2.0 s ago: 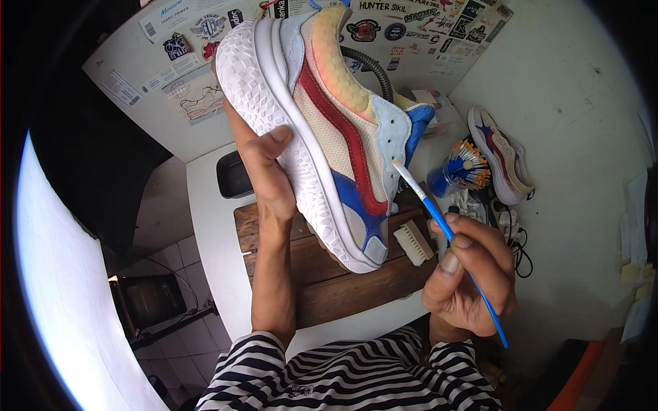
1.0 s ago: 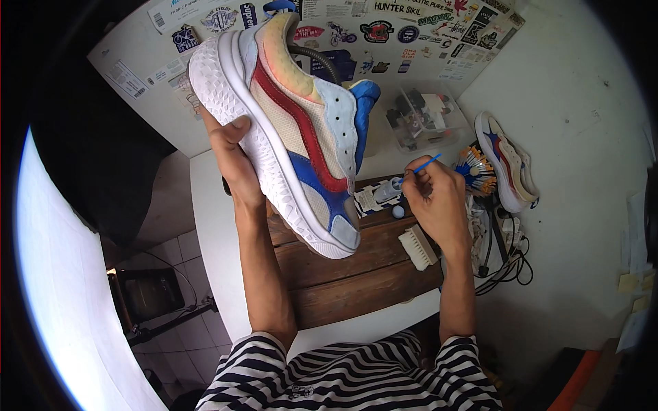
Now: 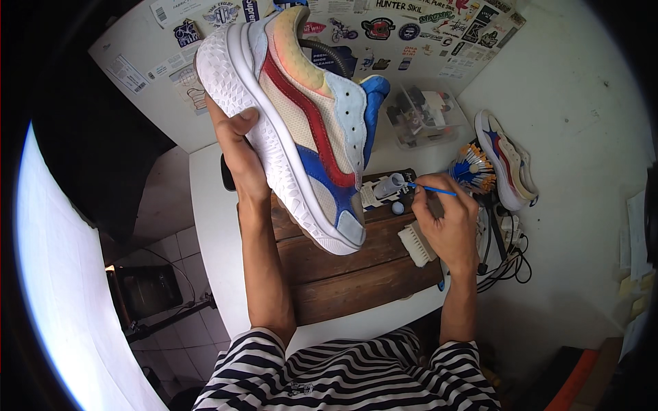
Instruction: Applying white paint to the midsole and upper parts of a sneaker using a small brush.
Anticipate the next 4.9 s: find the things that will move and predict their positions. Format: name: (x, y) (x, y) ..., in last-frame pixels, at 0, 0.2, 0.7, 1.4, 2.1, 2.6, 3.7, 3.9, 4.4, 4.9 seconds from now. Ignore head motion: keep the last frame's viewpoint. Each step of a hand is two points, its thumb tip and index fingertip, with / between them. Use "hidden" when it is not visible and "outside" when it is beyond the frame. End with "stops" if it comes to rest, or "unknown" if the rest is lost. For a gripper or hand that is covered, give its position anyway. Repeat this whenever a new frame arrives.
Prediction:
multicolored sneaker with white sole: (296, 129) (297, 130) (301, 130) (337, 140) stops
small blue-handled paintbrush: (431, 189) (433, 194) (467, 210) (462, 248) (457, 244) (452, 250) (456, 239) (450, 251) (455, 247) (452, 253)
left hand: (225, 114)/(241, 85) (225, 109)/(241, 81) (230, 111)/(240, 82) (263, 115)/(273, 83) (264, 115)/(276, 80) (265, 116)/(279, 82) (265, 115)/(276, 82) (261, 114)/(275, 83) (266, 112)/(277, 78) (260, 113)/(275, 86)
right hand: (421, 191)/(422, 181) (425, 196)/(426, 186) (460, 208)/(466, 200) (454, 245)/(471, 239) (452, 241)/(466, 236) (448, 243)/(461, 239) (455, 242)/(469, 227) (448, 246)/(462, 242) (451, 243)/(464, 239) (453, 261)/(467, 247)

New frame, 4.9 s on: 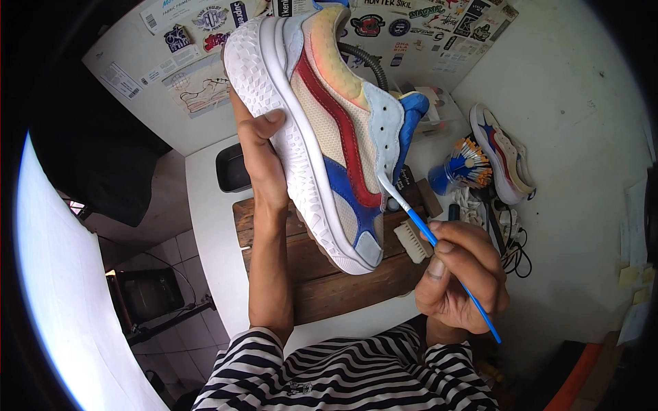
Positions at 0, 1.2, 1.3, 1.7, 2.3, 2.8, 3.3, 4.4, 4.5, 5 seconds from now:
multicolored sneaker with white sole: (325, 137) (303, 129) (291, 128) (293, 127) (302, 126) (302, 124) (296, 127) (310, 137) stops
small blue-handled paintbrush: (441, 249) (472, 222) (469, 196) (431, 160) (427, 158) (429, 175) (442, 190) (435, 234) (434, 241) (440, 238)
left hand: (248, 114)/(263, 87) (235, 116)/(240, 82) (232, 115)/(224, 76) (233, 114)/(225, 71) (233, 117)/(229, 82) (227, 118)/(226, 85) (228, 115)/(227, 79) (232, 109)/(254, 84) stops
right hand: (442, 257)/(456, 242) (464, 217)/(472, 208) (463, 195)/(467, 185) (424, 165)/(426, 161) (418, 163)/(421, 157) (421, 177)/(423, 168) (433, 191)/(437, 178) unknown

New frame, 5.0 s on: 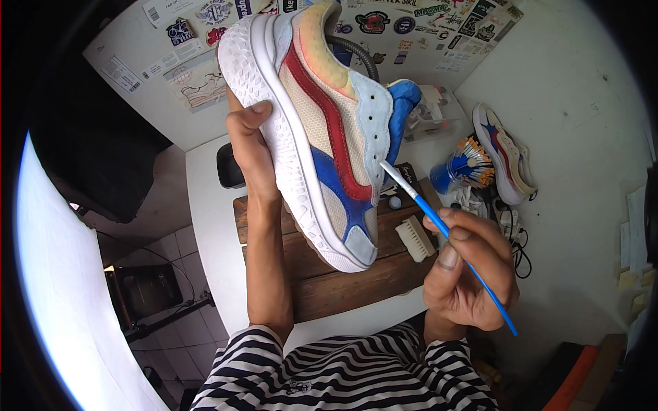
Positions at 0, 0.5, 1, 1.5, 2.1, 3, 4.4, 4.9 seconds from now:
multicolored sneaker with white sole: (320, 134) (320, 133) (321, 134) (322, 136) (333, 152) (338, 153) (294, 125) (298, 216)
small blue-handled paintbrush: (452, 238) (450, 227) (445, 242) (455, 237) (472, 215) (467, 216) (495, 200) (464, 178)
left hand: (243, 104)/(265, 80) (244, 101)/(266, 81) (246, 103)/(267, 89) (251, 107)/(264, 99) (260, 96)/(289, 90) (273, 99)/(289, 104) (214, 127)/(227, 105) (239, 234)/(249, 194)
right hand: (443, 236)/(460, 227) (445, 228)/(460, 222) (439, 233)/(455, 224) (446, 234)/(462, 226) (483, 229)/(493, 213) (476, 233)/(490, 216) (501, 204)/(501, 192) (466, 179)/(464, 170)

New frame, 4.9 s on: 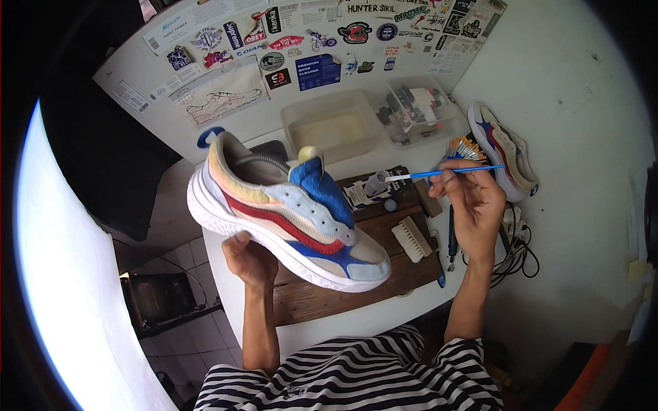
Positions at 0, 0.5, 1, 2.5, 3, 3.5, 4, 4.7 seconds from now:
multicolored sneaker with white sole: (288, 219) (316, 265) (320, 251) (317, 249) (313, 257) stops
small blue-handled paintbrush: (444, 173) (403, 157) (412, 155) (457, 214) (421, 267) (411, 273) stops
left hand: (234, 235)/(244, 200) (289, 292)/(287, 258) (293, 278)/(293, 258) (287, 270)/(286, 269) (280, 276)/(284, 248) (273, 276)/(273, 243) stops
right hand: (446, 174)/(443, 165) (399, 165)/(401, 159) (403, 163)/(405, 158) (458, 218)/(458, 210) (426, 269)/(430, 262) (413, 276)/(416, 269) stops

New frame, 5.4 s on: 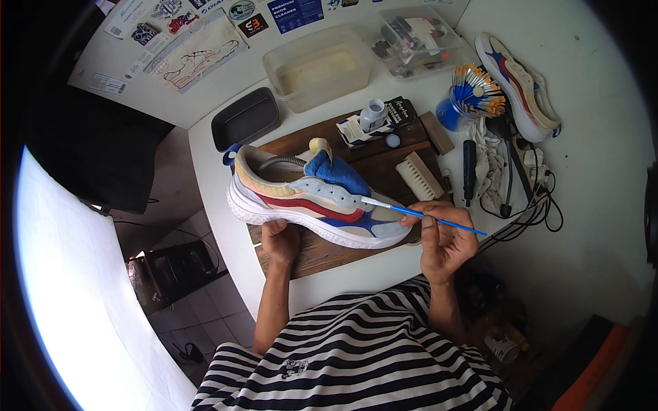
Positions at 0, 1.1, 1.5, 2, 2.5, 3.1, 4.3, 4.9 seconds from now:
small blue-handled paintbrush: (424, 216) (423, 218) (423, 217) (423, 218) (422, 218) (415, 220) (420, 224) (401, 74)
left hand: (277, 226)/(274, 191) (277, 227)/(277, 195) (276, 223)/(277, 195) (278, 227)/(275, 192) (278, 220)/(281, 200) (279, 223)/(277, 192) (279, 219)/(281, 199) (286, 237)/(280, 201)
right hand: (423, 218)/(428, 210) (420, 220)/(428, 210) (422, 218)/(427, 209) (423, 219)/(427, 211) (421, 220)/(425, 211) (412, 222)/(419, 212) (411, 222)/(418, 212) (396, 75)/(405, 78)

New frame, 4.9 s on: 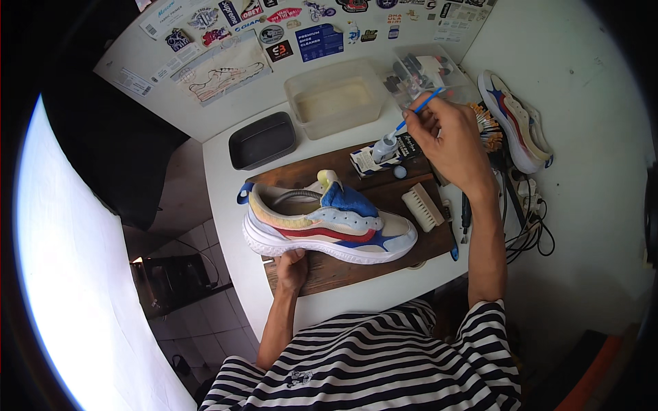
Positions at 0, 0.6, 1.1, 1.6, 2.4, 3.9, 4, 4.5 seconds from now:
small blue-handled paintbrush: (415, 112) (424, 114) (432, 120) (460, 161) (420, 241) stops
left hand: (294, 254)/(290, 220) (298, 260)/(289, 228) (295, 258)/(288, 227) (290, 256)/(286, 228) (284, 262)/(284, 230) stops
right hand: (412, 113)/(418, 116) (417, 117)/(422, 120) (426, 123)/(428, 120) (456, 164)/(454, 158) (422, 242)/(425, 235) (425, 239)/(426, 232) stops

